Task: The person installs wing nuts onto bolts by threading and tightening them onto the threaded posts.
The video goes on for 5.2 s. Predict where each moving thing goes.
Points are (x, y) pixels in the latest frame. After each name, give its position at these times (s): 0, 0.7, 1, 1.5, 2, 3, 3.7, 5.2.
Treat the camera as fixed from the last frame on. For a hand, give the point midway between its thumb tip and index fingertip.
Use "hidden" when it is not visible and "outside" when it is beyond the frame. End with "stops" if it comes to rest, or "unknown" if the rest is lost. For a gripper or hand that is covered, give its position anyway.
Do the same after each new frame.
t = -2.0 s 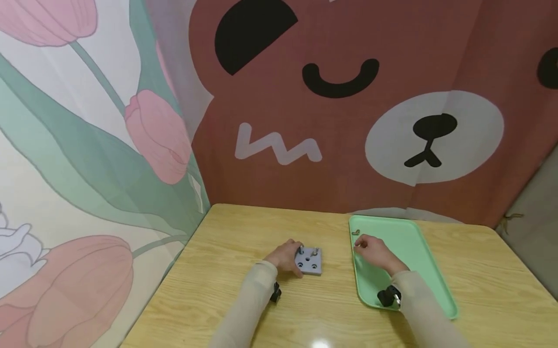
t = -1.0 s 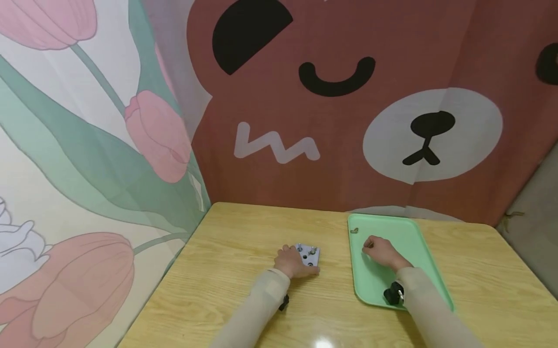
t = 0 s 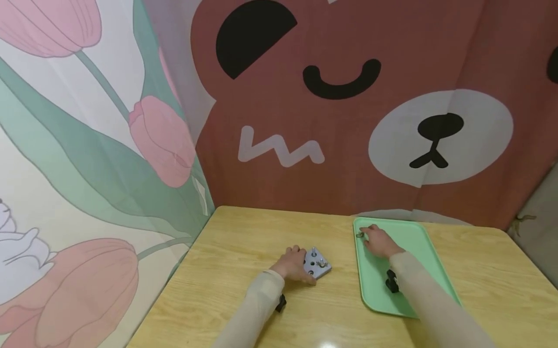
metal wing nut: (360, 235) (361, 239) (363, 243) (357, 248) (345, 251) (329, 249) (324, 247) (320, 247)
right hand: (364, 237) (363, 243) (364, 247) (358, 249) (347, 253) (331, 250) (326, 249) (322, 250)

